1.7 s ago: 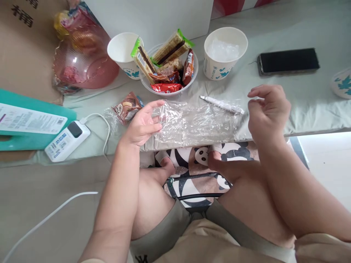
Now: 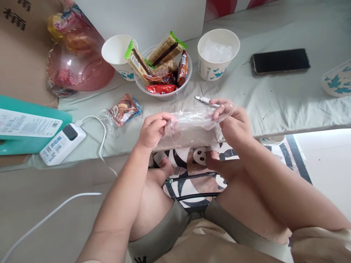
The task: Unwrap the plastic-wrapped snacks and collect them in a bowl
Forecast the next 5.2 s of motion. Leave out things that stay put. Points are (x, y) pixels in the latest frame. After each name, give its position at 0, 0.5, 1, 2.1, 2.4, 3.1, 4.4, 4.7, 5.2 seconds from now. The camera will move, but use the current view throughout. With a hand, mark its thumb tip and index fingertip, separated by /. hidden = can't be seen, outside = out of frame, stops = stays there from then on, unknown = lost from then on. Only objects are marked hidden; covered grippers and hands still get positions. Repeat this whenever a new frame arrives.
clear plastic wrap sheet: (195, 124) (185, 124) (190, 130) (191, 128) (189, 127) (196, 117) (209, 64) (242, 18) hidden
left hand: (171, 119)/(174, 123) (175, 123)/(162, 106) (183, 129)/(184, 125) (169, 117)/(166, 119) (172, 121)/(169, 122) (185, 123)/(181, 111) (204, 75)/(193, 76) (215, 36)/(233, 24) (213, 59)/(214, 56)
right hand: (215, 116)/(213, 121) (200, 121)/(203, 110) (202, 116)/(207, 110) (206, 117)/(203, 118) (206, 116)/(205, 121) (197, 122)/(206, 123) (213, 106)/(215, 110) (212, 105)/(214, 110) (219, 101)/(219, 106)

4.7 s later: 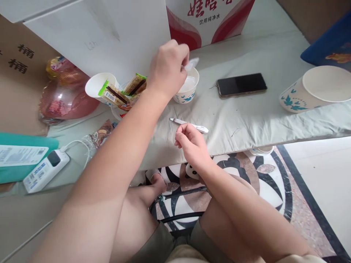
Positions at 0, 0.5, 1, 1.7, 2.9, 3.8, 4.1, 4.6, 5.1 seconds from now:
clear plastic wrap sheet: (97, 137) hidden hidden (94, 144) (141, 134) (152, 138) (149, 136) (154, 139) (159, 142)
blue and brown snack packets: (104, 132) hidden hidden (115, 134) (129, 125) (147, 138) (144, 137) (152, 141) (157, 144)
left hand: (174, 76)/(183, 70) (181, 90)/(182, 87) (192, 73)/(193, 73) (121, 138)/(118, 128) (125, 131)/(120, 127) (137, 148)/(145, 133) (144, 153)/(142, 134) (142, 141)/(148, 136) (156, 151)/(155, 140)
right hand: (175, 133)/(178, 137) (178, 131)/(179, 135) (174, 132)/(175, 135) (147, 143)/(150, 145) (154, 145)/(155, 145) (153, 148)/(154, 136) (149, 155)/(151, 138) (158, 141)/(162, 138) (152, 147)/(164, 141)

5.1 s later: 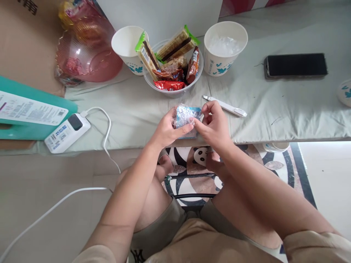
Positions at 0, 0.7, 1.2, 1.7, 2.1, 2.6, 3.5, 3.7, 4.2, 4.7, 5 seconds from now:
clear plastic wrap sheet: (187, 118) (178, 118) (183, 118) (185, 122) (187, 124) (184, 134) (184, 119) (182, 117) (185, 118) (186, 119) (192, 116)
blue and brown snack packets: (187, 119) (178, 118) (183, 119) (185, 123) (187, 124) (184, 134) (184, 120) (182, 117) (184, 118) (182, 119) (174, 114)
white utility knife: (225, 106) (223, 106) (215, 123) (216, 119) (216, 115) (208, 115) (271, 85) (279, 84) (227, 97) (232, 99) (232, 99)
left hand: (195, 124)/(187, 114) (181, 111)/(178, 110) (186, 108)/(179, 114) (187, 110)/(181, 118) (190, 112)/(183, 121) (193, 119)/(183, 128) (184, 104)/(179, 110) (179, 103)/(176, 107) (181, 115)/(179, 107) (171, 110)/(166, 112) (159, 113)/(156, 108)
right hand: (187, 120)/(201, 115) (222, 110)/(223, 105) (211, 114)/(206, 112) unknown

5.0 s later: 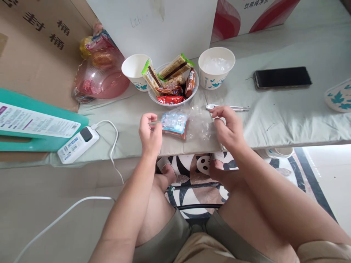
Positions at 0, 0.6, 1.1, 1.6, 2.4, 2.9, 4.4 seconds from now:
clear plastic wrap sheet: (192, 125) (183, 123) (178, 122) (176, 125) (174, 138) (170, 137) (174, 140)
blue and brown snack packets: (175, 124) (181, 124) (182, 123) (182, 125) (179, 127) (196, 124) (172, 79)
left hand: (162, 124)/(159, 120) (141, 117)/(138, 123) (161, 124)/(158, 120) (146, 126)/(142, 129) (164, 136)/(162, 139) (148, 127)/(147, 128) (153, 130)/(152, 132)
right hand: (215, 121)/(211, 120) (215, 117)/(214, 116) (203, 124)/(194, 116) (197, 138)/(193, 142) (188, 139)/(181, 124) (196, 133)/(193, 124) (195, 130)/(193, 128)

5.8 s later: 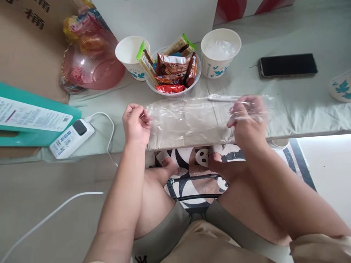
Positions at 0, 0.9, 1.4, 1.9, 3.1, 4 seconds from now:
clear plastic wrap sheet: (197, 121) (192, 125) (182, 121) (185, 117) (185, 126) (186, 127)
left hand: (146, 105)/(138, 112) (149, 107)/(152, 111) (151, 110)/(145, 112) unknown
right hand: (228, 104)/(230, 106) (226, 101)/(231, 106) (219, 106)/(222, 107) (219, 104)/(223, 102) (212, 115)/(220, 104) (214, 113)/(222, 115)

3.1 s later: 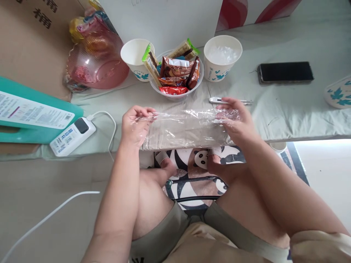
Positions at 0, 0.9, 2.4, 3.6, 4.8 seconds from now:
left hand: (156, 113)/(144, 117) (150, 111)/(140, 114) (146, 113)/(145, 120) (185, 125)/(188, 125) (185, 124)/(187, 126)
right hand: (214, 117)/(222, 107) (216, 115)/(223, 117) (229, 113)/(232, 109) (219, 128)/(215, 129) (219, 127)/(209, 118)

